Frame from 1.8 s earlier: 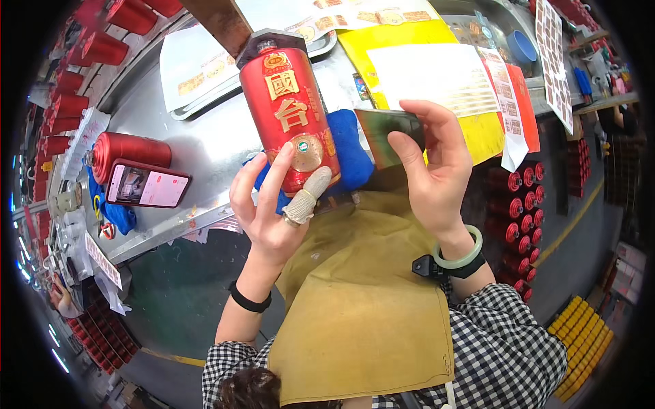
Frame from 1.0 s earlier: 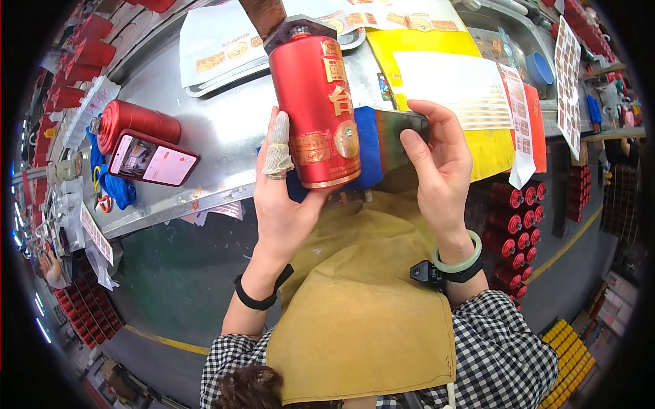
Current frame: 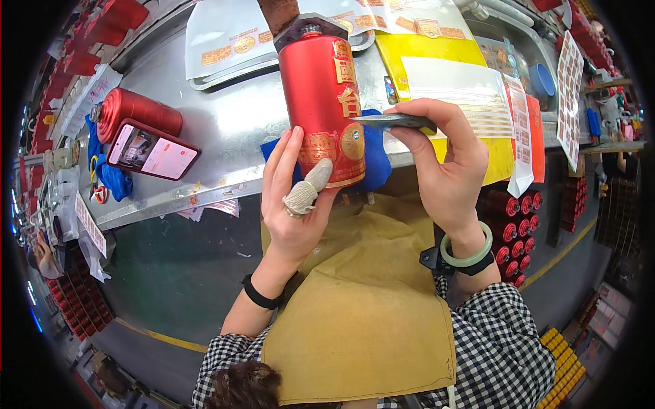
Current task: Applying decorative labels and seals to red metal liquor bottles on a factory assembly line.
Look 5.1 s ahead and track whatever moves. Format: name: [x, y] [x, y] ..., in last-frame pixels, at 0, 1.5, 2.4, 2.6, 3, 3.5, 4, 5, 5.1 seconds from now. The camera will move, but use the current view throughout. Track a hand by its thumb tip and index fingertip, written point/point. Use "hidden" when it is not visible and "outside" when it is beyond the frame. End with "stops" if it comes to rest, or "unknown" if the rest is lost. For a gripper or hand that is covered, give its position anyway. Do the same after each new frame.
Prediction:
dark green scraper card: [394, 122] [400, 155] [360, 162] [348, 186] [330, 189] [352, 136] [352, 163] [405, 169] [412, 163]
left hand: [330, 180]/[324, 152] [342, 158]/[281, 102] [280, 193]/[285, 103] [335, 246]/[289, 116] [338, 175]/[285, 114] [340, 178]/[291, 116] [331, 175]/[292, 117] [324, 177]/[347, 152] [322, 179]/[343, 160]
right hand: [399, 130]/[403, 108] [402, 148]/[414, 115] [381, 165]/[369, 155] [371, 186]/[361, 179] [357, 182]/[345, 179] [382, 135]/[368, 128] [363, 188]/[347, 175] [395, 172]/[408, 157] [401, 167]/[417, 153]

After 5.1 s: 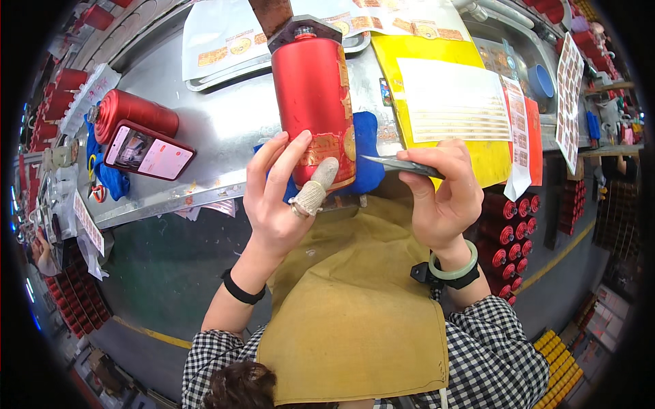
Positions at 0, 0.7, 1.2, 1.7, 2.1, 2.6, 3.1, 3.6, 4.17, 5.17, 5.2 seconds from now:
dark green scraper card: [402, 166] [347, 154] [335, 162] [323, 146] [330, 123] [338, 95] [315, 200] [329, 89] [298, 162] [328, 104] [347, 81]
left hand: [314, 181]/[334, 161] [323, 179]/[301, 155] [315, 177]/[286, 146] [326, 176]/[288, 140] [330, 176]/[268, 135] [347, 177]/[287, 128] [345, 178]/[278, 129] [334, 175]/[257, 133] [330, 179]/[259, 134] [321, 180]/[278, 137] [318, 181]/[276, 138]
right hand: [392, 169]/[407, 155] [366, 176]/[354, 161] [367, 178]/[349, 162] [351, 162]/[332, 153] [333, 192]/[313, 183] [359, 117]/[332, 104] [339, 182]/[314, 177] [346, 106]/[325, 90] [330, 160]/[318, 146] [346, 133]/[333, 128] [351, 105]/[340, 97]

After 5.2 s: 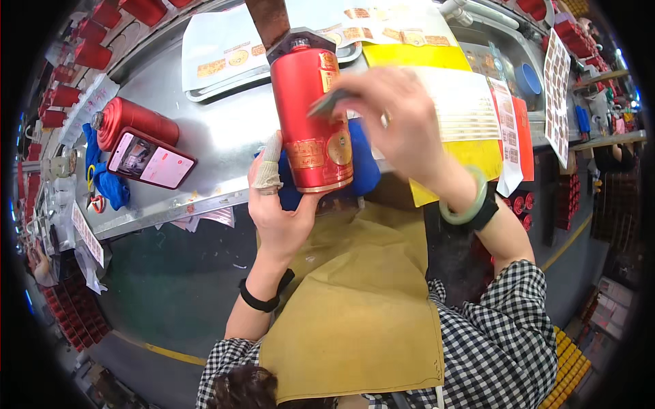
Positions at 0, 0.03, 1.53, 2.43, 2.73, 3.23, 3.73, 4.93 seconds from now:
dark green scraper card: [330, 103] [346, 82] [406, 103] [351, 176] [348, 144] [338, 171] [330, 140] [333, 133]
left hand: [322, 179]/[281, 137] [319, 180]/[279, 138] [341, 186]/[334, 129] [324, 181]/[302, 141] [327, 176]/[279, 128] [336, 175]/[287, 126] [345, 175]/[280, 123] [343, 171]/[287, 122]
right hand: [347, 131]/[335, 125] [351, 105]/[340, 97] [414, 94]/[411, 77] [373, 174]/[359, 164] [367, 171]/[348, 159] [364, 180]/[347, 170] [351, 150]/[338, 139] [357, 145]/[341, 122]

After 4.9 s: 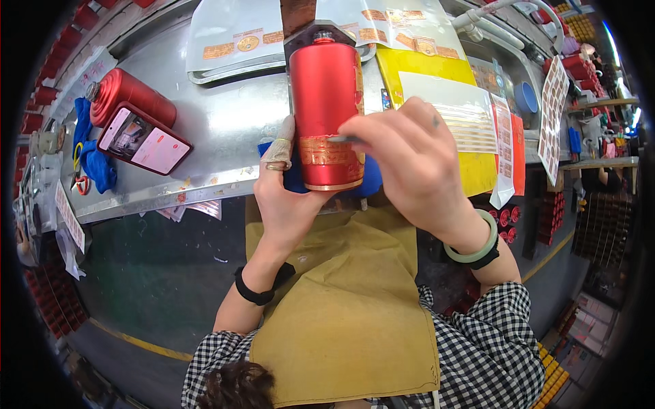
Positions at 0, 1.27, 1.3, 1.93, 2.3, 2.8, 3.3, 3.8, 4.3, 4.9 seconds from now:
dark green scraper card: [346, 139] [319, 47] [321, 47] [364, 40] [393, 38] [396, 141] [412, 137] [420, 151] [411, 155] [405, 160]
left hand: [345, 177]/[292, 121] [327, 184]/[277, 128] [327, 184]/[278, 129] [317, 184]/[284, 126] [339, 195]/[277, 112] [324, 183]/[320, 118] [318, 181]/[349, 148] [138, 333]/[225, 115] unknown
right hand: [368, 153]/[357, 129] [347, 69]/[335, 53] [347, 74]/[332, 59] [334, 177]/[325, 168] [394, 47]/[400, 33] [397, 141]/[402, 116] [414, 130]/[419, 115] [421, 147]/[427, 130] [413, 150]/[419, 133] [408, 158]/[411, 141]

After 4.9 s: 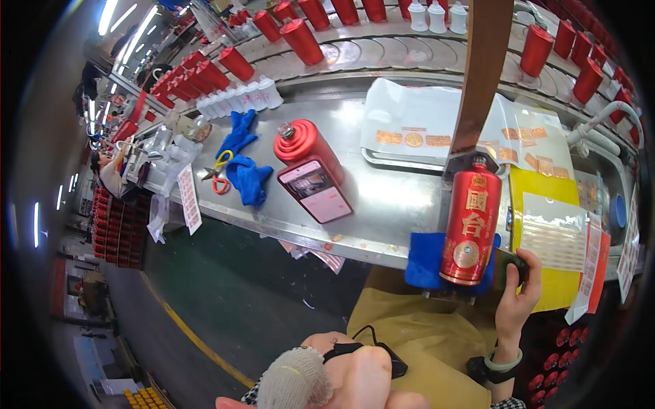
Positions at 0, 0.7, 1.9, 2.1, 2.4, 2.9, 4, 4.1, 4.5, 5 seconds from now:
dark green scraper card: [510, 268] [507, 265] [513, 269] [512, 268] [514, 269] [513, 267] [467, 278] [475, 267] [516, 262] [517, 256]
left hand: outside [238, 396]/[263, 376] [233, 297]/[278, 228] [346, 250]/[343, 217] [376, 240]/[362, 218] [383, 238]/[368, 211] [447, 272]/[444, 227] [448, 272]/[445, 224] [448, 272]/[459, 265] [449, 273]/[463, 243]
right hand: [512, 266]/[518, 253] [510, 263]/[515, 250] [515, 267]/[521, 255] [515, 266]/[522, 254] [516, 266]/[523, 254] [515, 265]/[522, 253] [480, 295]/[478, 280] [477, 293]/[474, 279] [516, 264]/[523, 254] [514, 259]/[523, 247]

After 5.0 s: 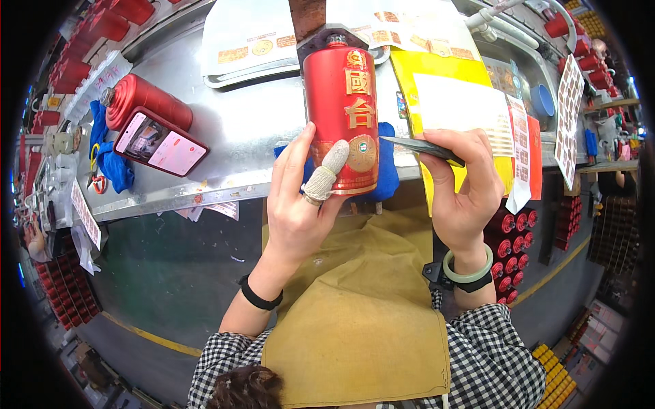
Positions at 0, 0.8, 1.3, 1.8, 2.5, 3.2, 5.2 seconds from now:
dark green scraper card: [423, 148] [353, 150] [344, 159] [360, 151] [349, 203] [412, 171] [403, 179]
left hand: [341, 187]/[343, 147] [342, 182]/[322, 133] [345, 184]/[313, 130] [347, 187]/[310, 134] [351, 191]/[309, 133] [277, 188]/[251, 143] [276, 191]/[246, 152]
right hand: [420, 153]/[428, 135] [381, 158]/[367, 139] [376, 177]/[355, 163] [376, 154]/[360, 137] [364, 201]/[350, 192] [406, 173]/[418, 158] [396, 182]/[407, 166]

